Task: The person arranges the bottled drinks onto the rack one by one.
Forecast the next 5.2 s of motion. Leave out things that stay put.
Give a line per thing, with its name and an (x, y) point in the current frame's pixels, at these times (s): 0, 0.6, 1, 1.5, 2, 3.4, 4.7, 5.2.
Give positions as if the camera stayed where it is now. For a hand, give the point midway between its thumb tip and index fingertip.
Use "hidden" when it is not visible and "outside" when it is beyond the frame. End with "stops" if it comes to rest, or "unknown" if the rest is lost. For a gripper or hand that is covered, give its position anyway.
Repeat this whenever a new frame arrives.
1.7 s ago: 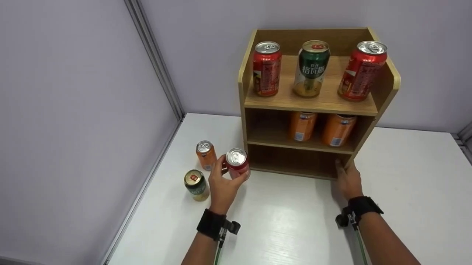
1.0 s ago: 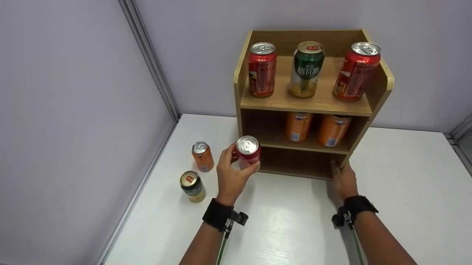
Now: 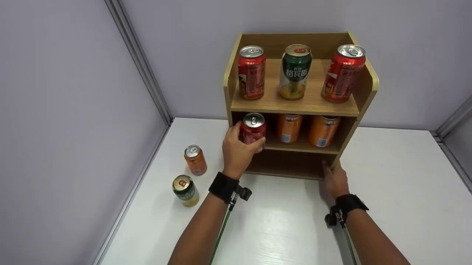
red soda can: (254, 130) (260, 125) (260, 121) (259, 120) (258, 120) (256, 122) stops
left hand: (255, 129) (262, 126) (262, 122) (261, 120) (259, 118) (256, 120) (253, 128) (244, 133)

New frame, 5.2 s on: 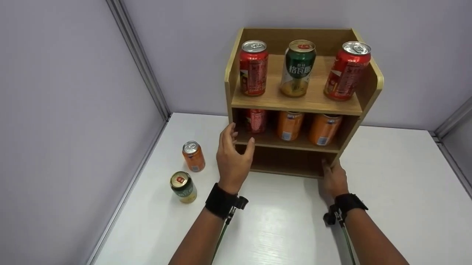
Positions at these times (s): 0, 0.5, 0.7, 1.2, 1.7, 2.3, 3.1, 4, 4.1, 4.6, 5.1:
green and gold can: (184, 187) (184, 187) (184, 187) (184, 187) (184, 187) (184, 187) (184, 183) (182, 183) (183, 182) (187, 182) (198, 179)
left hand: (244, 130) (233, 140) (228, 146) (214, 157) (202, 165) (188, 171) (185, 179) (183, 180) (183, 179) (186, 179) (197, 177)

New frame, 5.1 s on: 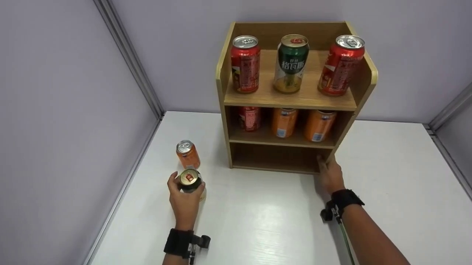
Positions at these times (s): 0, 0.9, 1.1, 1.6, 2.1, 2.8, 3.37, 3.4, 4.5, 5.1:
green and gold can: (190, 181) (205, 176) (208, 176) (227, 175) (238, 170) (257, 163) (267, 159) (267, 159) (296, 154) (303, 151)
left hand: (192, 177) (208, 171) (213, 172) (231, 171) (242, 166) (259, 162) (268, 157) (269, 157) (296, 151) (303, 146)

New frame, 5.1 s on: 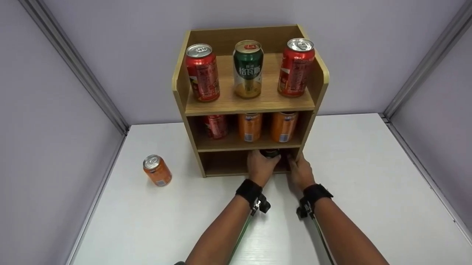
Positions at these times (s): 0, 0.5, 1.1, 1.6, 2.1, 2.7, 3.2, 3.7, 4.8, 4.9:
left hand: (273, 147) (277, 146) (279, 147) (280, 150) (273, 147) (273, 147) (273, 149) (270, 148) (260, 151) (259, 153)

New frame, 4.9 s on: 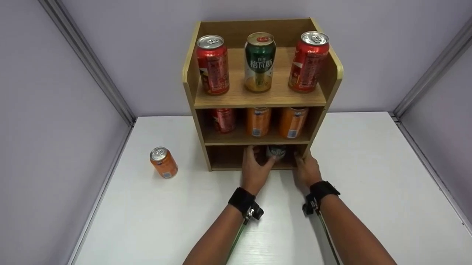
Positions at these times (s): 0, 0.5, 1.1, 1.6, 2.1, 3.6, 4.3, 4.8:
left hand: (266, 148) (261, 150) (257, 153) (249, 158) (229, 156) (172, 155) (157, 149) (156, 149)

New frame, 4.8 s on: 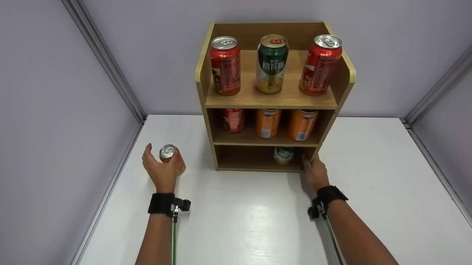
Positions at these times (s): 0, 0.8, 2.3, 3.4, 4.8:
orange soda can: (173, 158) (170, 156) (167, 163) (180, 162) (237, 161)
left hand: (166, 146) (172, 151) (171, 159) (184, 155) (241, 156)

